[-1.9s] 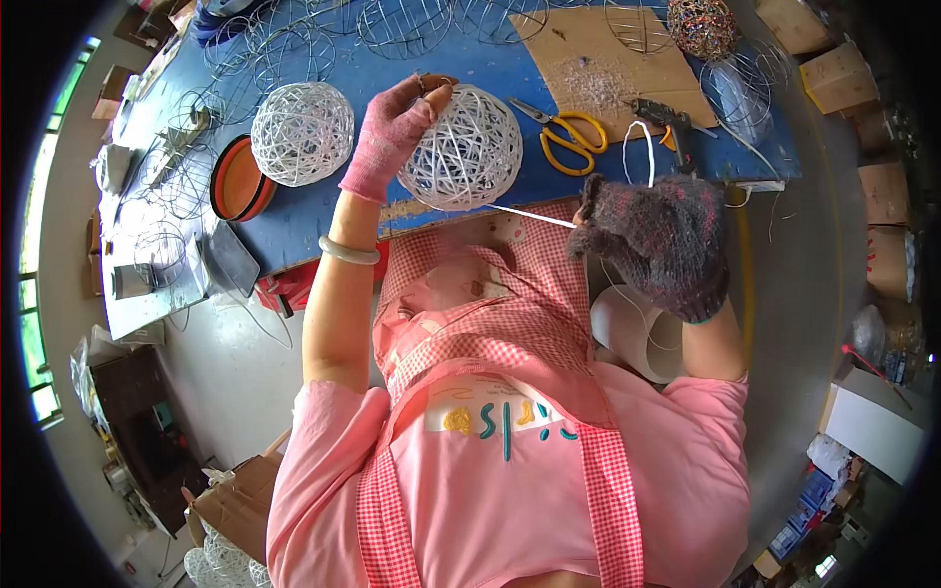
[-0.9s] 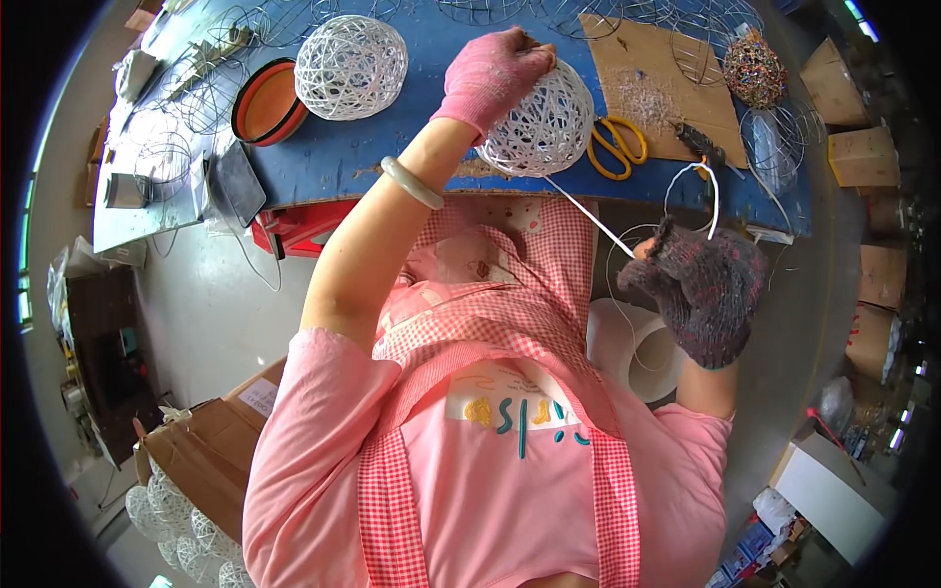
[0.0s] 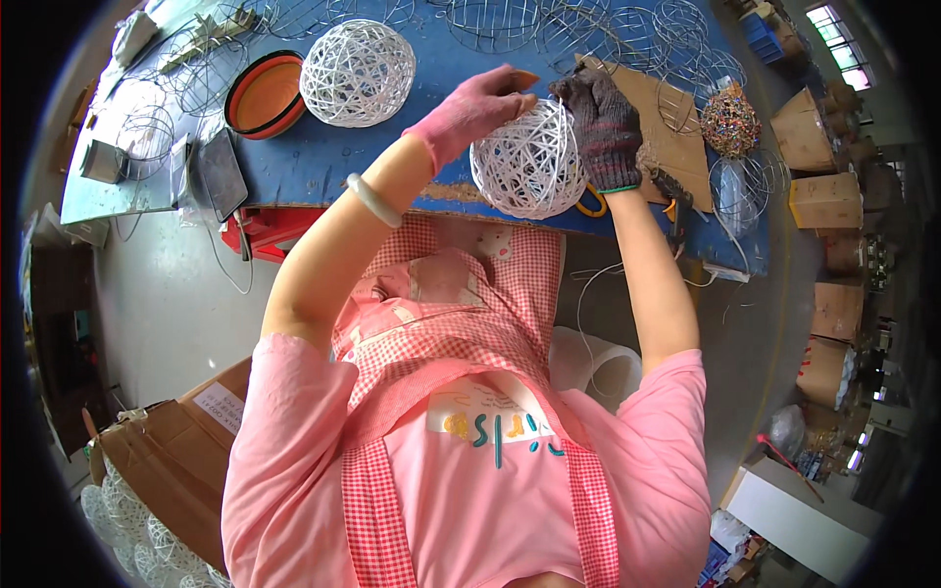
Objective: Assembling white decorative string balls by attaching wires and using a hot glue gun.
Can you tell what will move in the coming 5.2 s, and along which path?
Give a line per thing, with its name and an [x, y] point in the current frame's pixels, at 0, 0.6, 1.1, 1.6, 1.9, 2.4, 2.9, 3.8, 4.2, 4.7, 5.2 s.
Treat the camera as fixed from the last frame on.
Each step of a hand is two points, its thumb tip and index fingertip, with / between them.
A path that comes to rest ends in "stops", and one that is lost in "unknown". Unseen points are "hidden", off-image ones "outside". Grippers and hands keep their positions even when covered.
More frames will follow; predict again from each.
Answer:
white woven string ball: [529, 159] [535, 167] [519, 165] [521, 168] [514, 163] [501, 145] [519, 139] [508, 125] [499, 129] [497, 130] [508, 133]
white cord strand: hidden hidden [562, 148] [556, 122] [549, 122] [537, 122] [582, 170] [524, 187] [582, 188] [554, 201] [605, 181]
left hand: [541, 96]/[544, 89] [530, 111]/[534, 108] [447, 122]/[477, 112] [555, 187]/[551, 117] [523, 160]/[533, 105] [522, 100]/[522, 96] [527, 69]/[526, 76] [494, 56]/[503, 64] [498, 58]/[505, 65] [492, 60]/[496, 70] [515, 62]/[518, 70]
right hand: [580, 82]/[576, 83] [554, 99]/[565, 97] [573, 116]/[579, 119] [558, 131]/[579, 133] [560, 142]/[569, 133] [553, 147]/[567, 152] [601, 230]/[584, 229] [534, 226]/[519, 232] [611, 237]/[582, 248] [574, 250]/[552, 258] [645, 255]/[624, 255]

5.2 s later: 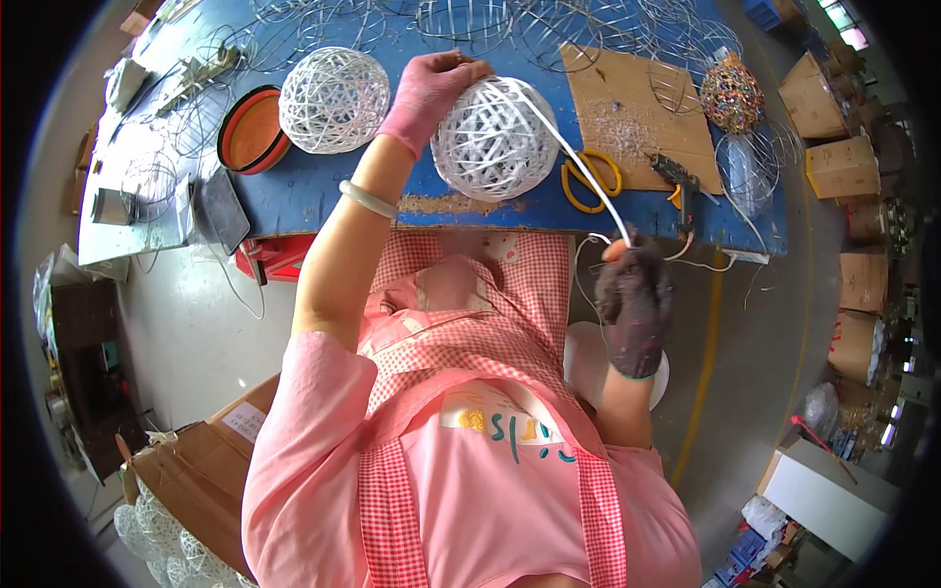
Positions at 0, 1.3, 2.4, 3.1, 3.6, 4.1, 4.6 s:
white woven string ball: [494, 138] [515, 143] [504, 116] [502, 113] [509, 117] [503, 114] [492, 120]
white cord strand: [591, 179] [583, 214] [529, 184] [524, 177] [534, 183] [540, 181] [540, 201]
left hand: [490, 65]/[495, 72] [541, 76]/[523, 74] [499, 47]/[489, 51] [493, 48]/[484, 48] [503, 52]/[490, 51] [495, 54]/[484, 52] [488, 53]/[482, 58]
right hand: [639, 255]/[618, 255] [586, 129]/[576, 132] [543, 215]/[546, 213] [542, 203]/[538, 199] [546, 207]/[542, 206] [561, 210]/[557, 207] [564, 255]/[558, 245]

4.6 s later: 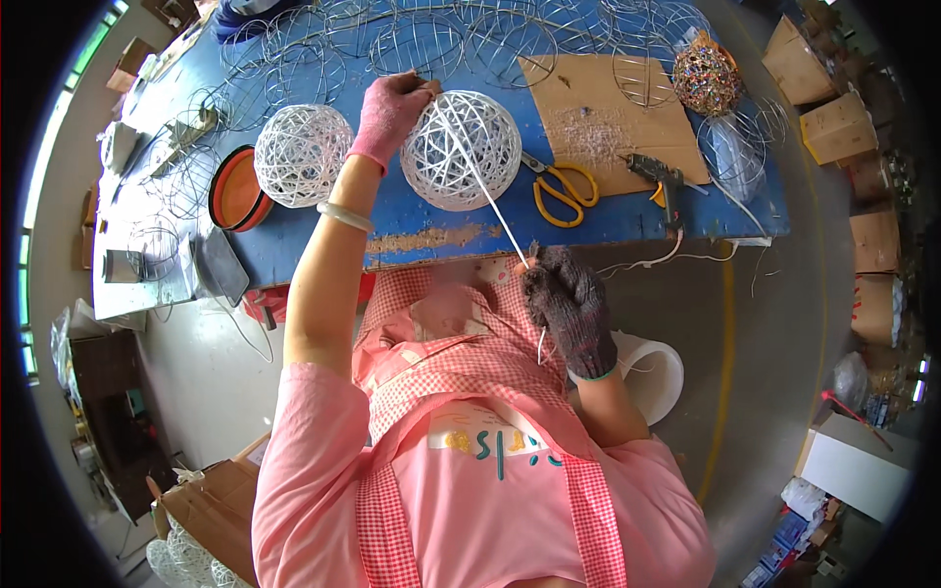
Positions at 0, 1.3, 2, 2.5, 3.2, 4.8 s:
white woven string ball: [460, 150] [470, 146] [465, 136] [460, 129] [507, 221] [505, 355]
white cord strand: [506, 228] [478, 236] [494, 205] [518, 232] hidden [548, 322]
left hand: [444, 84]/[441, 90] [453, 84]/[446, 85] [437, 76]/[431, 79] [422, 95]/[434, 102] [487, 150]/[511, 167] [519, 319]/[545, 302]
right hand: [537, 278]/[530, 269] [500, 281]/[489, 272] [513, 226]/[517, 223] [524, 168]/[528, 160] [556, 273]/[550, 250] [579, 306]/[583, 294]

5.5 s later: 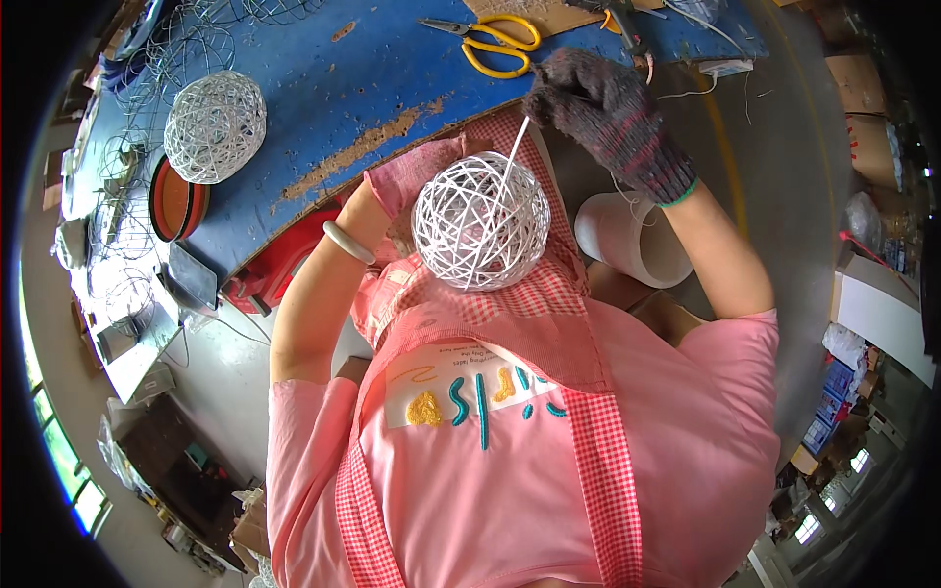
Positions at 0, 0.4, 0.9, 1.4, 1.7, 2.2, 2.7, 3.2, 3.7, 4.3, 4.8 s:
white woven string ball: [479, 220] [481, 224] [483, 230] [489, 235] [480, 237] [446, 229] [459, 235] [437, 227] [386, 121] [386, 109] [380, 113]
white cord strand: [518, 143] [548, 225] [514, 159] [520, 179] [511, 183] [496, 190] [481, 196] [441, 170] [394, 142] [417, 55] [410, 65]
left hand: [483, 155]/[500, 144] [475, 149]/[495, 150] [499, 169]/[512, 159] [500, 176]/[510, 152] [418, 125]/[475, 141] [436, 146]/[482, 160] [448, 167]/[480, 152] [334, 175]/[404, 153] [302, 82]/[357, 57] [373, 75]/[389, 46] [359, 90]/[355, 53]
right hand: [550, 105]/[553, 88] [594, 193]/[624, 170] [537, 116]/[543, 96] [529, 141]/[532, 127] [522, 162]/[532, 159] [475, 247]/[487, 217] [487, 155]/[503, 148] [477, 236]/[481, 220] [441, 192]/[429, 184] [436, 13]/outside [413, 56]/[427, 51]

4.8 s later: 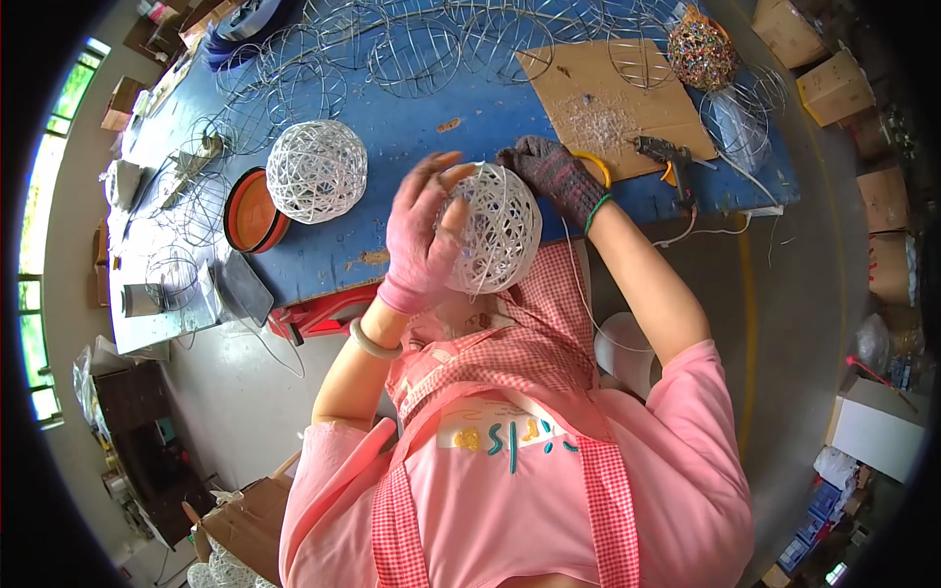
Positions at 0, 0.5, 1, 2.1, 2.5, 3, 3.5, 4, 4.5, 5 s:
white woven string ball: [479, 228] [471, 217] [474, 231] [499, 352] [498, 355] [485, 342] [491, 344] [478, 327] [491, 345] [476, 338]
white cord strand: [498, 172] [505, 182] [514, 196] hidden hidden hidden hidden hidden [523, 301] [506, 291]
left hand: [468, 202]/[470, 166] [450, 245]/[426, 180] [496, 252]/[473, 189] [495, 299]/[519, 293] [441, 293]/[487, 287] [490, 297]/[503, 288] [471, 294]/[489, 272] [454, 266]/[491, 266] [492, 315]/[507, 294] [493, 279]/[506, 259]
right hand: [504, 166]/[515, 162] [519, 194]/[525, 177] [544, 154]/[553, 161] [533, 318]/[540, 312] [545, 297]/[559, 296] [542, 330]/[542, 316] [508, 289]/[519, 280] [503, 363]/[508, 349] [532, 272]/[550, 267] [502, 263]/[519, 258]

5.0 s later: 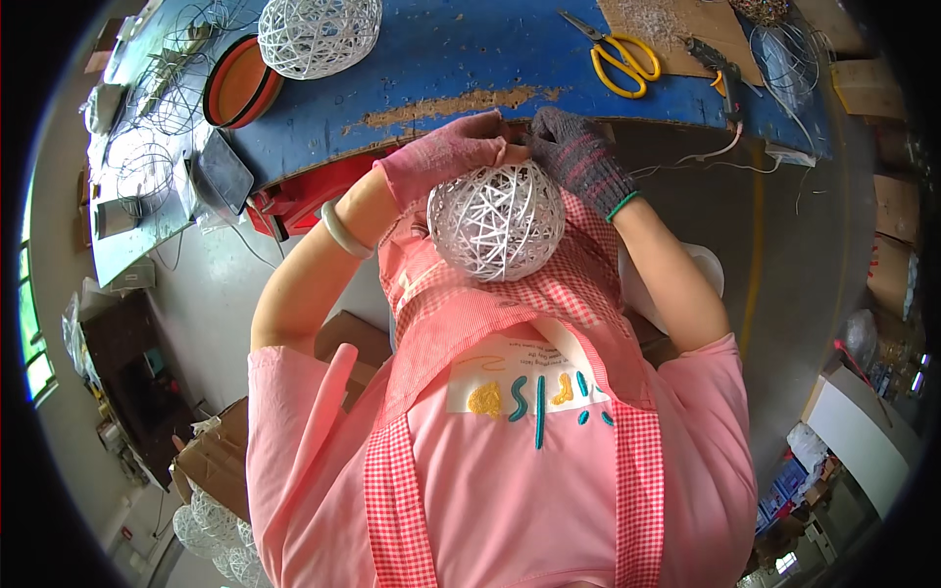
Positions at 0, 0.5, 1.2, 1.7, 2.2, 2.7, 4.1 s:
white woven string ball: [496, 218] [493, 255] [494, 242] [496, 224] [491, 208] [491, 220] [486, 212]
white cord strand: [529, 172] [530, 173] [532, 176] [520, 172] [526, 160] [532, 147] [534, 185]
left hand: [526, 144]/[537, 130] [514, 207]/[524, 177] [511, 178]/[522, 173] [496, 163]/[520, 143] [514, 170]/[514, 150] [493, 179]/[505, 161] [497, 163]/[509, 143]
right hand: [529, 138]/[548, 137] [538, 170]/[559, 150] [566, 134]/[573, 132] [532, 145]/[549, 138] [532, 140]/[545, 138] [561, 125]/[540, 126] [520, 153]/[524, 154]

